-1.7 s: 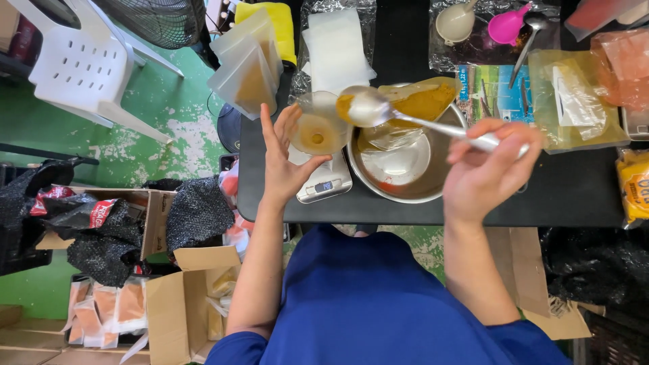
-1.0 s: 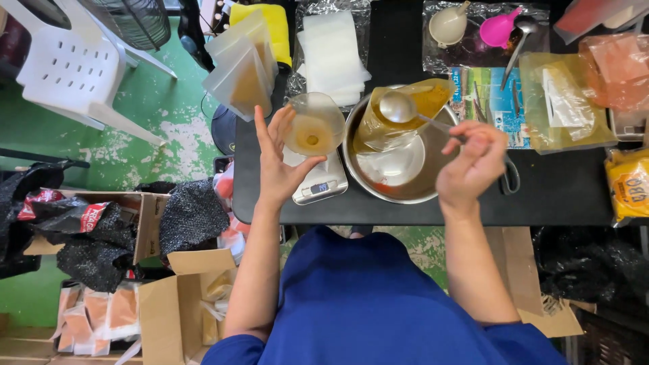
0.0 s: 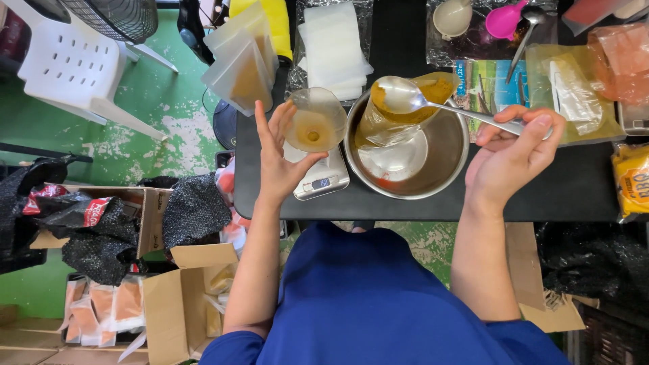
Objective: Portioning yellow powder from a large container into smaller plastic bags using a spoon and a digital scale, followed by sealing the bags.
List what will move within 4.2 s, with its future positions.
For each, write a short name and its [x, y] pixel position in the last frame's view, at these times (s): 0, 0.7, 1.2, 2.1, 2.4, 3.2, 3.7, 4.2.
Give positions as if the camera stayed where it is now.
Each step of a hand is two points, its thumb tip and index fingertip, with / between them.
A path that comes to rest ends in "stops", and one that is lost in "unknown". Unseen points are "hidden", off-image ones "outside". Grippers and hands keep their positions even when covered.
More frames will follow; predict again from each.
metal spoon: [456, 111] [428, 119] [437, 122] stops
clear plastic funnel: [313, 120] [400, 162] [409, 153] stops
small translucent zip pouch: [307, 156] [307, 156] [308, 140] [292, 156] [282, 164] [287, 170] [261, 171] [245, 109]
left hand: [326, 153]/[258, 103] [399, 194]/[391, 140] [296, 122]/[294, 110] [286, 147]/[286, 145] [291, 153]/[291, 149] [278, 141]/[287, 145] [230, 149]/[238, 151] [218, 119]/[188, 111]
right hand: [548, 119]/[525, 123] [470, 126]/[472, 121] [329, 155]/[331, 151] [290, 117]/[288, 115] [291, 152]/[297, 150] [307, 149]/[312, 152] [348, 172]/[353, 174] [377, 157]/[377, 162]

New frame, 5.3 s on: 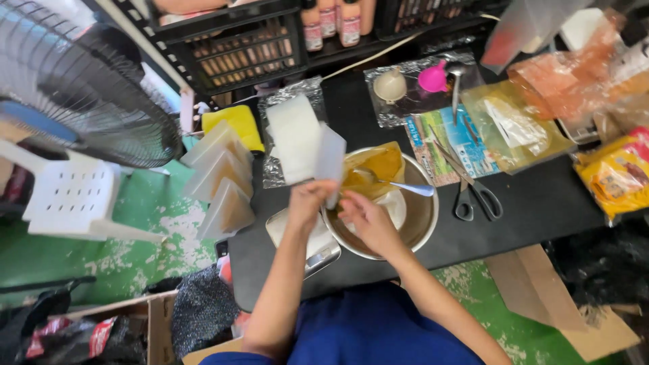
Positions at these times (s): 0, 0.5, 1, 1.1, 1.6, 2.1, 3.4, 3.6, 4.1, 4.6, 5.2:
small translucent zip pouch: [330, 162] [305, 186] [293, 185] [309, 190] [309, 197] [323, 198] [333, 200] [333, 205] [322, 204] [306, 238] [326, 228]
left hand: [333, 186]/[334, 182] [317, 207]/[321, 210] [306, 207]/[308, 215] [298, 206]/[299, 211] [263, 206]/[227, 192] [262, 216]/[270, 209] [278, 223]/[285, 219] [287, 225]/[277, 213] [271, 214]/[279, 215] [353, 264]/[333, 205] [334, 231]/[306, 201]
right hand: [344, 206]/[341, 194] [321, 200]/[315, 209] [313, 201]/[322, 194] [317, 197]/[328, 192] [349, 212]/[338, 181] [364, 204]/[352, 169] [372, 204]/[358, 174] [371, 207]/[356, 178] [355, 212]/[346, 181] [341, 236]/[330, 211] [387, 229]/[386, 225]

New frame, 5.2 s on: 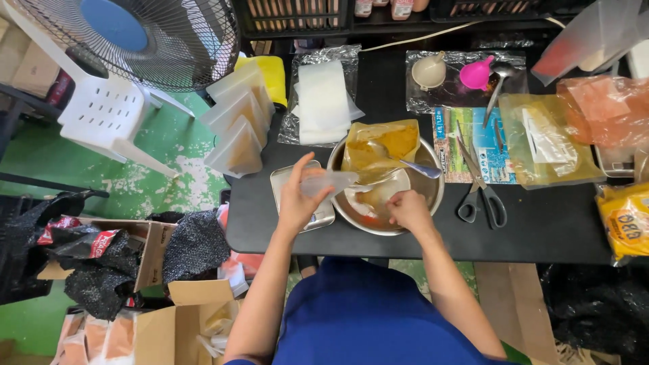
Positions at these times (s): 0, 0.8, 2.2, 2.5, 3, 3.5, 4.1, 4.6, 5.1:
metal spoon: [404, 162] [403, 166] [403, 155] [418, 155] [406, 150] [358, 174] [339, 186] [409, 159] [388, 159]
clear plastic funnel: [389, 193] [338, 174] [317, 164] [328, 164] [344, 160] [324, 165] [323, 169] [315, 165] [308, 169]
small translucent zip pouch: [327, 185] [325, 194] [310, 196] [315, 190] [330, 183] [320, 192] [318, 193] [313, 191] [308, 196]
left hand: [333, 190]/[314, 153] [346, 207]/[304, 153] [334, 201]/[287, 153] [335, 201]/[297, 152] [345, 199]/[313, 150] [342, 193]/[295, 158] [341, 194]/[293, 161] [333, 191]/[285, 162] [329, 190]/[280, 163]
right hand: [386, 207]/[386, 204] [424, 165]/[439, 146] [449, 153]/[434, 153] [469, 154]/[454, 154] [469, 147]/[454, 149] [426, 169]/[408, 177] [401, 188]/[388, 191] [461, 173]/[445, 170] [423, 152]/[412, 158]

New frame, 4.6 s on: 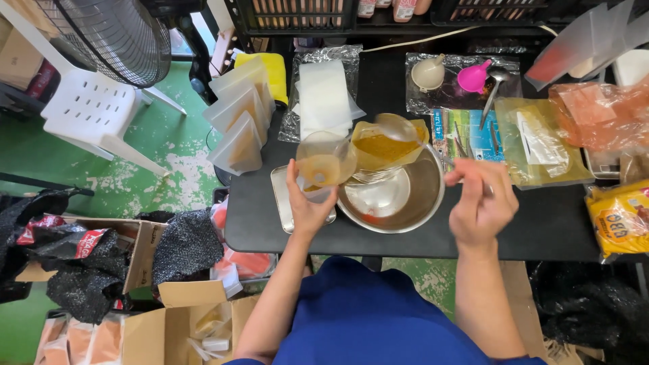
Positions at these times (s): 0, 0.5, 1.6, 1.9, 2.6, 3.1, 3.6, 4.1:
metal spoon: [431, 150] [394, 155] [380, 174] [380, 176] [375, 176] [428, 146] [405, 154] [439, 153]
clear plastic funnel: [324, 160] [316, 163] [340, 161] [332, 164] [331, 164] [322, 171] [314, 164] [333, 164]
small translucent zip pouch: [315, 190] [311, 194] [329, 189] [323, 192] [322, 193] [314, 200] [309, 194] [323, 191]
left hand: [336, 189]/[288, 160] [332, 188]/[283, 160] [347, 193]/[310, 149] [342, 193]/[299, 154] [342, 191]/[298, 155] [337, 193]/[287, 161] [326, 187]/[282, 158] [338, 194]/[304, 154]
right hand: [469, 168]/[452, 166] [425, 150]/[413, 157] [412, 173]/[397, 180] [421, 178]/[404, 186] [403, 197]/[391, 197] [448, 147]/[437, 149] [446, 152]/[432, 154] [489, 154]/[475, 154]

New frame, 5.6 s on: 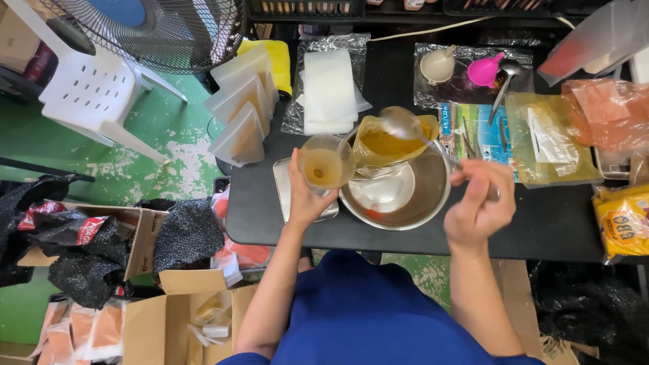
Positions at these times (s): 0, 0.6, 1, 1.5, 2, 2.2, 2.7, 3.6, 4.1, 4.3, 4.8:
metal spoon: [436, 148] [406, 151] [437, 152] [404, 150] [353, 174] [346, 175] [347, 181] [402, 151] [438, 152] [443, 147] [365, 160]
clear plastic funnel: [326, 162] [314, 157] [338, 154] [340, 150] [316, 162] [314, 164] [316, 164] [331, 154] [339, 150] [344, 150] [330, 151]
small translucent zip pouch: [317, 190] [310, 187] [325, 182] [324, 178] [308, 191] [305, 194] [306, 194] [319, 181] [326, 176] [329, 175] [315, 178]
left hand: [337, 189]/[292, 148] [329, 183]/[293, 145] [337, 187]/[311, 145] [335, 184]/[310, 141] [328, 187]/[286, 150] [326, 189]/[284, 153] [327, 190]/[286, 153] [330, 186]/[302, 144] [337, 185]/[310, 141] [342, 184]/[313, 140] [335, 183]/[303, 138]
right hand: [482, 174]/[461, 173] [447, 149]/[431, 151] [489, 156]/[476, 156] [461, 146]/[442, 151] [381, 178]/[369, 181] [368, 188]/[359, 188] [363, 197]/[355, 196] [443, 147]/[431, 147] [491, 154]/[479, 153] [499, 150]/[486, 150] [406, 152]/[390, 158]

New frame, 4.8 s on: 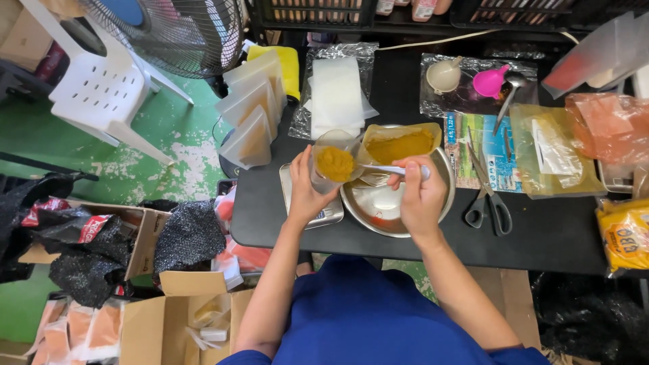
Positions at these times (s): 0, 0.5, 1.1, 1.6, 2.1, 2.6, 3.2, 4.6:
metal spoon: [372, 167] [373, 170] [366, 168] [355, 166] [343, 169] [342, 172] [338, 172] [433, 160]
clear plastic funnel: [337, 157] [326, 160] [319, 160] [315, 152] [312, 146] [311, 148] [311, 151] [306, 147]
small translucent zip pouch: [322, 184] [313, 187] [312, 186] [309, 180] [314, 185] stops
left hand: [340, 189]/[310, 144] [328, 187]/[298, 148] [334, 189]/[288, 145] [332, 181]/[280, 121] [326, 177]/[267, 111] [325, 179]/[268, 109] [326, 182]/[271, 113] [327, 178]/[267, 117]
right hand: [413, 160]/[397, 166] [413, 173]/[396, 177] [415, 170]/[398, 177] [376, 176]/[367, 177] [363, 177]/[354, 180] [361, 181]/[350, 183] [354, 196]/[346, 195] [483, 162]/[469, 161]

